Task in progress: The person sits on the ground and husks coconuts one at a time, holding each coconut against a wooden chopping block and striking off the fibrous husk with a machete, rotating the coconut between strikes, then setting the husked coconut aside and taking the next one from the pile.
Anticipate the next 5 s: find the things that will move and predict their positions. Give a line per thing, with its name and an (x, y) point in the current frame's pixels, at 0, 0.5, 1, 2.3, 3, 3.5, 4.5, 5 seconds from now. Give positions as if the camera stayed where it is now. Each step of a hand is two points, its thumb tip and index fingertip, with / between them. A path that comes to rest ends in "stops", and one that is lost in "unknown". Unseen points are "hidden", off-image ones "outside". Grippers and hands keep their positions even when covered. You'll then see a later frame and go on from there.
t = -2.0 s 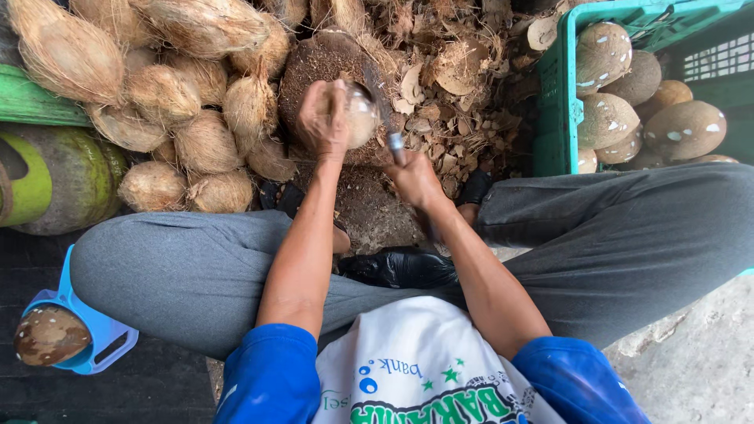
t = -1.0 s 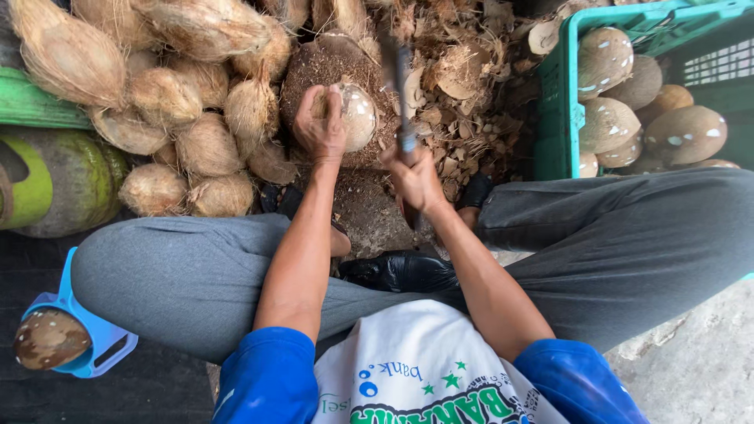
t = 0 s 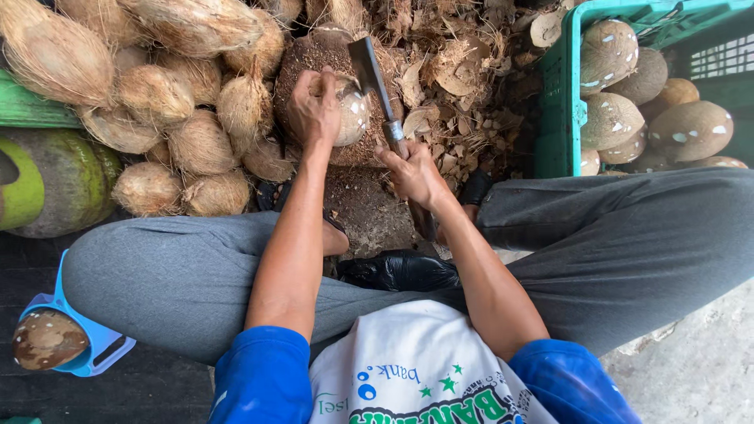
machete with wooden handle: (392, 126) (390, 124) (402, 106) (383, 129) (384, 124) (378, 130) (395, 129) (394, 135)
left hand: (325, 66)/(326, 88) (329, 66)/(326, 87) (331, 66)/(327, 84) (319, 73)/(322, 80) (313, 74)/(318, 75) (319, 78)/(328, 86) stops
right hand: (380, 143)/(400, 161) (375, 143)/(396, 166) (384, 136)/(397, 158) (373, 145)/(381, 160) (372, 146)/(377, 159) (370, 151)/(377, 156) (384, 148)/(385, 156) (382, 152)/(389, 168)

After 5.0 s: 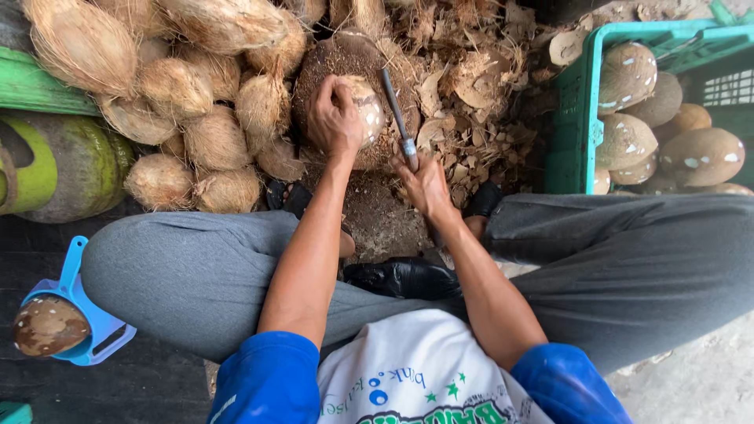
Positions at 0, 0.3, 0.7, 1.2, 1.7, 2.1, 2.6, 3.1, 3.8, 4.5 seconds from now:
partly shelled coconut: (351, 112) (342, 103) (354, 109) (354, 115) (355, 111) (361, 111) (348, 110) (361, 111) (370, 112) (369, 110)
machete with wooden handle: (406, 141) (415, 123) (399, 136) (413, 137) (400, 135) (432, 111) (421, 121) (404, 135) (416, 135) (420, 138)
left hand: (341, 77)/(344, 85) (351, 72)/(330, 71) (347, 79)/(336, 72) (349, 79)/(333, 72) (351, 78)/(337, 72) (360, 87)/(343, 76) (360, 84)/(319, 77) (349, 70)/(343, 89) (367, 75)/(352, 90) (377, 75)/(358, 80)
right hand: (394, 157)/(399, 174) (396, 145)/(407, 158) (388, 154)/(396, 166) (404, 154)/(401, 158) (392, 157)/(401, 170) (405, 139)/(411, 159) (404, 144)/(416, 159) (399, 156)/(407, 169) (410, 157)/(415, 168) (409, 168)/(420, 173)

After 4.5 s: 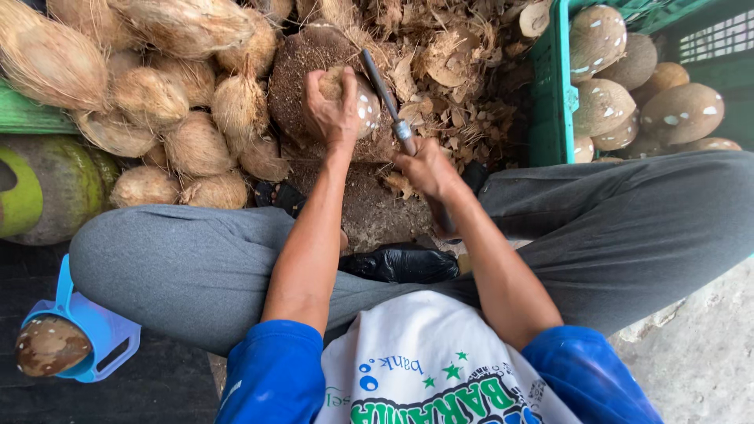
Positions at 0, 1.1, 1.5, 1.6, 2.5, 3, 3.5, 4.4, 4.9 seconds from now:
partly shelled coconut: (348, 104) (347, 106) (341, 106) (339, 107) (321, 104) (324, 104) (329, 107) (327, 109) (320, 104)
machete with wooden handle: (401, 126) (404, 122) (394, 132) (401, 124) (389, 120) (384, 117) (381, 121) (390, 108) (383, 127)
left hand: (352, 67)/(334, 74) (350, 77)/(335, 71) (336, 77)/(324, 71) (335, 76)/(315, 75) (322, 69)/(301, 62) (317, 73)/(301, 70) (325, 85)/(312, 78) (322, 85)/(310, 75) (323, 73)/(304, 74)
right hand: (393, 157)/(405, 161) (389, 145)/(402, 159) (383, 156)/(391, 169) (389, 146)/(398, 161) (374, 143)/(389, 159) (372, 146)/(378, 159) (372, 149)/(380, 163) (374, 142)/(386, 157) (369, 149)/(382, 159)

